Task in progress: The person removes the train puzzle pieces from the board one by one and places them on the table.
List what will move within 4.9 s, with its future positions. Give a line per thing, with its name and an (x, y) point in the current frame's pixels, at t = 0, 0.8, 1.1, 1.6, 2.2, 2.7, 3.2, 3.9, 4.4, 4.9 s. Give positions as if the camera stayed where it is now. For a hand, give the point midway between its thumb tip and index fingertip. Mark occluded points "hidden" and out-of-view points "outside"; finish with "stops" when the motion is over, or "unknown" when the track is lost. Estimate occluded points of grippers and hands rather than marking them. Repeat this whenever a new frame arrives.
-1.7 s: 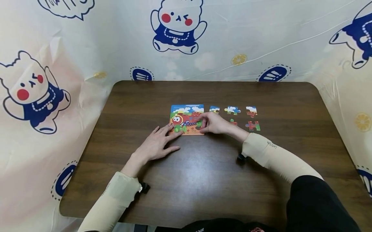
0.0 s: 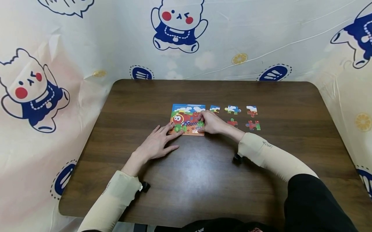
corner puzzle piece with cactus and rock: (198, 129) (199, 129) (198, 129) (199, 129) (201, 127) (222, 134) (249, 145) (255, 146) (255, 145) (255, 150)
right hand: (192, 126) (191, 127) (192, 126) (193, 124) (199, 122) (220, 129) (245, 139) (250, 142) (251, 141) (245, 134)

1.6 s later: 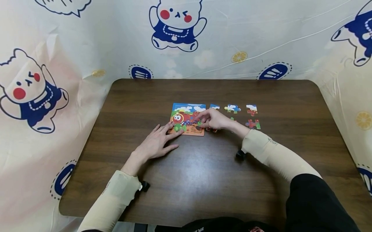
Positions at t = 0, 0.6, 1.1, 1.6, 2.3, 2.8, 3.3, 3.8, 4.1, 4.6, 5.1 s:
corner puzzle piece with cactus and rock: (198, 128) (201, 127) (221, 133) (248, 144) (255, 145) (254, 145) (255, 149) stops
right hand: (192, 123) (199, 121) (220, 128) (245, 139) (249, 141) (251, 140) (244, 133) (217, 131) (204, 127) (188, 127) (184, 130)

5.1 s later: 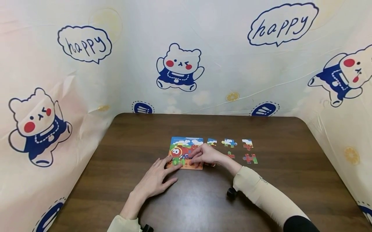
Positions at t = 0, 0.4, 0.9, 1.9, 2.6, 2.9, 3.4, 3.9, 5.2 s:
edge puzzle piece with wheels and sand: (187, 163) (187, 163) (187, 163) (186, 162) (186, 163) (186, 162) (188, 159) (208, 160) (229, 173)
left hand: (174, 173) (172, 171) (169, 171) (169, 171) (170, 171) (169, 169) (170, 169) (170, 169) (166, 163)
right hand: (184, 160) (183, 162) (186, 155) (182, 161) (183, 158) (183, 159) (189, 155) (210, 157) (229, 171)

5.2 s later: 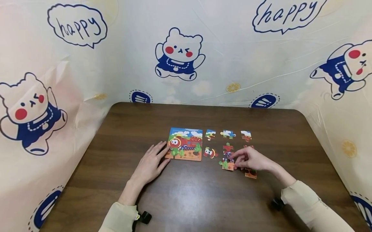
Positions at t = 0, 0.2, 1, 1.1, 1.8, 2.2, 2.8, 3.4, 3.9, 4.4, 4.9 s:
right hand: (228, 162) (228, 163) (228, 166) (228, 165) (228, 169) (229, 169) (216, 154) (192, 147) (179, 144) (174, 147) (174, 146)

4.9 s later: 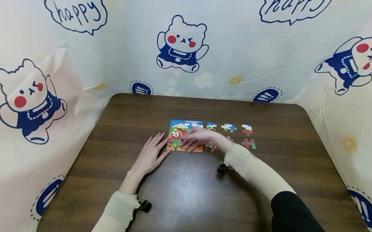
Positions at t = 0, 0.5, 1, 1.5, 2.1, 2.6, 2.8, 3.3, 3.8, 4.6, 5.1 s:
corner puzzle piece with green cactus: (176, 144) (176, 144) (176, 144) (175, 143) (175, 142) (175, 143) (175, 143) (175, 141) (190, 146) (206, 164) (209, 165)
right hand: (175, 140) (176, 138) (174, 137) (173, 138) (172, 139) (171, 140) (171, 140) (171, 138) (186, 143) (204, 162) (207, 162)

